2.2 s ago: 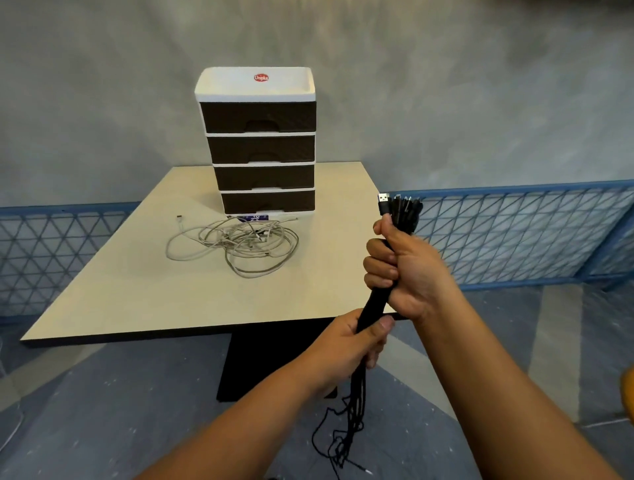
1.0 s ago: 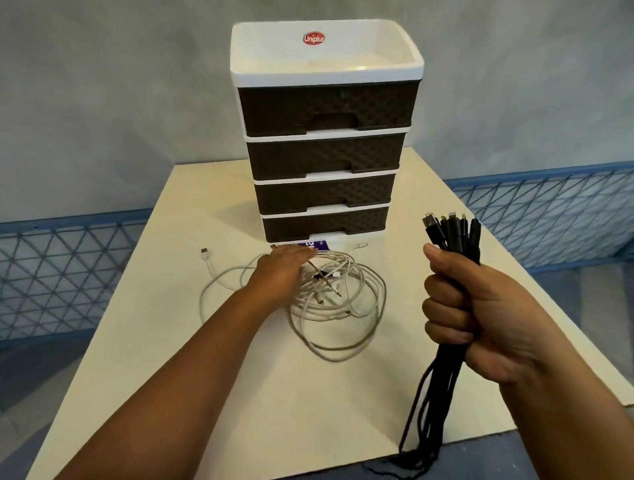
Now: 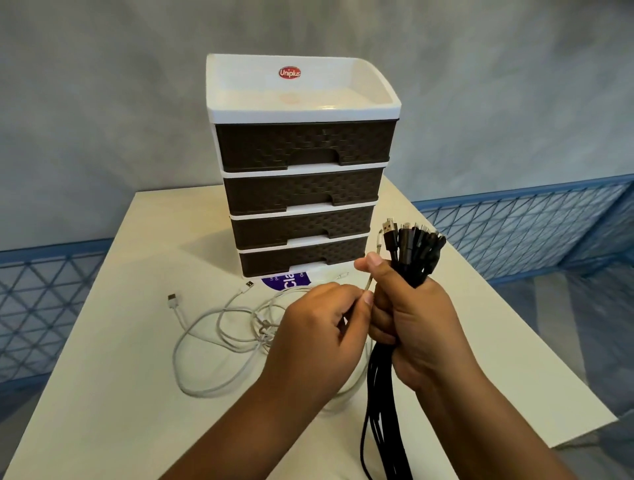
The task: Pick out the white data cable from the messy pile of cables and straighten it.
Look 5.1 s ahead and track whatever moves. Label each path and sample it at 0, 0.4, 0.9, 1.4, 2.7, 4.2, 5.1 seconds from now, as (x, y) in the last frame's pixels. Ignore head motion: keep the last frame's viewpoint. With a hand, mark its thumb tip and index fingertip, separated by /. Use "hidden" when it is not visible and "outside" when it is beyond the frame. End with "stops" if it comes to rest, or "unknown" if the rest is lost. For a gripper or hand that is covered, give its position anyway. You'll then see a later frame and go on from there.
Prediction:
bundle of black cables: (382, 356) (412, 337) (460, 316) (404, 328) (459, 341) (411, 334) (432, 337)
beige braided cable: (349, 388) (360, 373) (328, 254) (356, 234) (397, 261) (382, 265) (391, 296)
tangled pile of white cables: (267, 327) (267, 327) (267, 327) (267, 327) (312, 311) (330, 330) (328, 365)
left hand: (367, 293)/(371, 298) (341, 301)/(339, 305) (280, 234)/(277, 257) (383, 136)/(413, 119) (316, 189)/(316, 190) (353, 251)/(363, 264) (351, 271)/(352, 273)
right hand: (372, 257)/(354, 266) (419, 232)/(406, 257) (512, 211)/(492, 235) (368, 245)/(368, 232) (455, 236)/(446, 234) (391, 246)/(380, 249) (425, 241)/(409, 249)

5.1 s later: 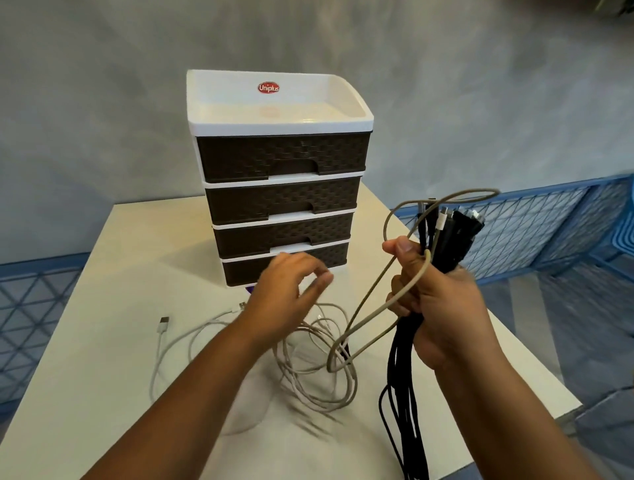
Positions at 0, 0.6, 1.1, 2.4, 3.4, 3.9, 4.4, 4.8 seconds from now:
bundle of black cables: (407, 332) (410, 327) (420, 323) outside outside outside outside outside
beige braided cable: (369, 295) (368, 296) (378, 293) (542, 427) outside outside outside outside
tangled pile of white cables: (312, 366) (311, 343) (303, 336) (298, 360) stops
left hand: (332, 274)/(333, 276) (335, 347)/(335, 321) (311, 363)/(321, 350) (370, 443)/(414, 464) outside outside outside outside
right hand: (398, 243)/(384, 251) (413, 241)/(396, 243) (428, 236)/(412, 238) (617, 411)/(584, 371) outside outside outside (611, 430)/outside

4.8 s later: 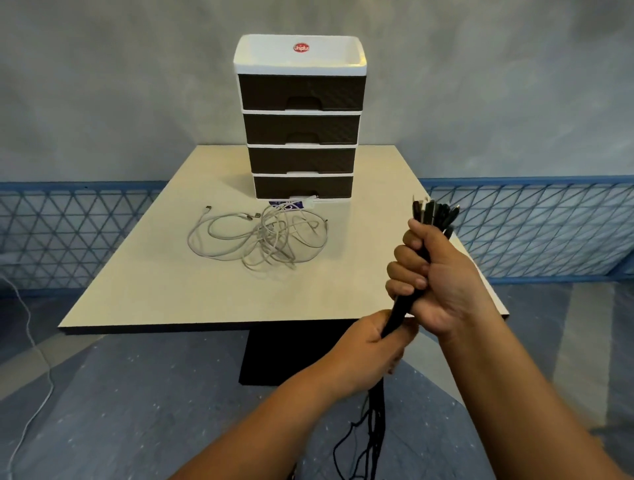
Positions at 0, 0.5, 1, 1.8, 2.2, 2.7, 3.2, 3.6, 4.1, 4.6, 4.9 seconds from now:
bundle of black cables: (398, 315) (346, 248) (302, 222) (283, 196) (321, 177) (342, 179) (311, 186) (306, 184) (315, 164) (321, 166) (320, 176)
beige braided cable: (377, 285) (332, 257) (290, 234) (267, 217) (298, 203) (315, 216) hidden hidden hidden hidden hidden
white cable with orange-tipped USB plug: (223, 237) (223, 237) (223, 237) (288, 190) (293, 194) (272, 184) (257, 84) (250, 91) (342, 52) (371, 22) (346, 57)
tangled pile of white cables: (277, 236) (277, 236) (277, 236) (277, 236) (279, 234) (262, 211) (231, 179) (233, 164) (256, 231) (256, 227) (263, 180)
left hand: (418, 323)/(408, 339) (262, 220)/(264, 224) (203, 222)/(199, 218) (268, 158)/(269, 161) (265, 207)/(265, 211) (261, 122)/(259, 141) (279, 65)/(290, 80) (262, 69)/(279, 83) (297, 205)/(306, 211) (287, 198)/(285, 203) (263, 101)/(264, 109)
right hand: (407, 220)/(420, 247) (355, 178)/(371, 196) (311, 169)/(321, 180) (289, 140)/(278, 151) (351, 112)/(339, 125) (379, 106)/(363, 121) (301, 135)/(305, 130) (297, 135)/(303, 136) (326, 100)/(330, 109) (339, 91)/(343, 105) (335, 104)/(341, 116)

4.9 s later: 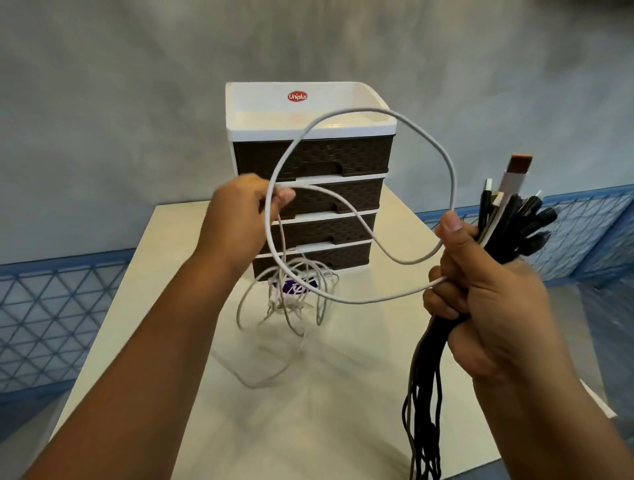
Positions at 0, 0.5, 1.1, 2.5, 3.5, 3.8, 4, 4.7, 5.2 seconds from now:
bundle of black cables: (437, 332) (448, 354) (522, 436) outside outside outside outside outside (506, 432)
white cable with orange-tipped USB plug: (421, 134) (415, 159) (432, 226) outside outside outside outside (491, 474) outside
tangled pile of white cables: (292, 292) (306, 311) (300, 329) (297, 322) stops
left hand: (290, 189)/(286, 196) (295, 186)/(294, 173) (338, 266)/(332, 255) outside outside outside outside outside (544, 455)/(523, 453)
right hand: (447, 218)/(451, 231) (447, 243)/(454, 257) (507, 314)/(514, 325) outside outside outside outside outside (493, 300)/(560, 352)

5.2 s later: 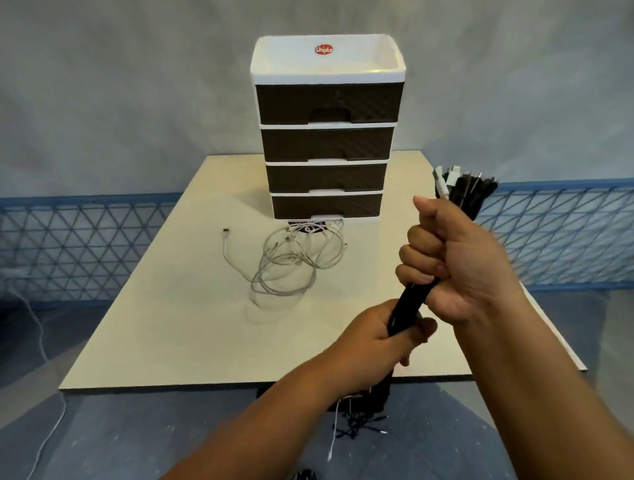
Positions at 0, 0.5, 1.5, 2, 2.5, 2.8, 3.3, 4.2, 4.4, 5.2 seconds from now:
bundle of black cables: (408, 302) (384, 267) (348, 253) (340, 252) (340, 247) (357, 246) (355, 251) (347, 254) (343, 255) (353, 235)
white cable with orange-tipped USB plug: (342, 399) (362, 297) (335, 287) (330, 292) (328, 288) (332, 301) (330, 309) (324, 312) (321, 309) (327, 275)
white USB cable: (269, 289) (269, 289) (265, 110) (307, 148) (313, 155) (305, 182) (263, 157) (306, 242) (302, 244) (326, 241)
tangled pile of white cables: (300, 252) (300, 252) (284, 202) (288, 235) (297, 246) (309, 252) (303, 239) (300, 257) (298, 256) (318, 293)
left hand: (439, 326)/(429, 329) (261, 260)/(245, 271) (248, 109)/(248, 115) (297, 142)/(301, 140) (294, 187)/(298, 179) (253, 200)/(244, 224) (211, 79)/(227, 74) (263, 254)/(285, 238) (281, 211)/(294, 194) (307, 277)/(310, 258)
right hand: (416, 199)/(451, 235) (394, 191)/(420, 215) (339, 184)/(363, 207) (321, 194)/(318, 193) (344, 176)/(334, 192) (377, 175)/(369, 188) (375, 181)/(369, 193) (352, 193)/(350, 200) (346, 190)/(342, 201) (385, 159)/(362, 174)

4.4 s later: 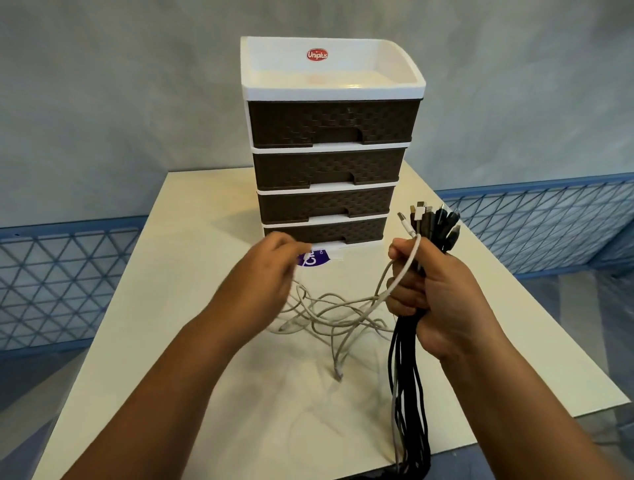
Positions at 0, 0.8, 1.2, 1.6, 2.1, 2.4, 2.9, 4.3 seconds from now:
bundle of black cables: (405, 332) (432, 317) (451, 320) (459, 338) (488, 333) (486, 338) (508, 356) outside
white cable with orange-tipped USB plug: (393, 416) (408, 379) (423, 381) (433, 394) (453, 398) (455, 404) (474, 421) outside
white USB cable: (352, 322) (368, 305) (379, 306) (388, 323) (402, 328) (405, 332) (403, 344) outside
tangled pile of white cables: (322, 315) (333, 342) (316, 308) (309, 283) (280, 286) (299, 301) stops
left hand: (299, 264)/(313, 240) (329, 334)/(325, 305) (322, 284)/(320, 278) (302, 252)/(305, 253) (241, 258)/(238, 261) (309, 259)/(311, 269) (304, 364)/(305, 361) (520, 478)/(548, 418)
right hand: (395, 242)/(396, 260) (465, 215)/(436, 235) (491, 214)/(463, 237) (504, 226)/(476, 252) (546, 219)/(522, 250) (529, 222)/(506, 253) (560, 234)/(538, 266) outside

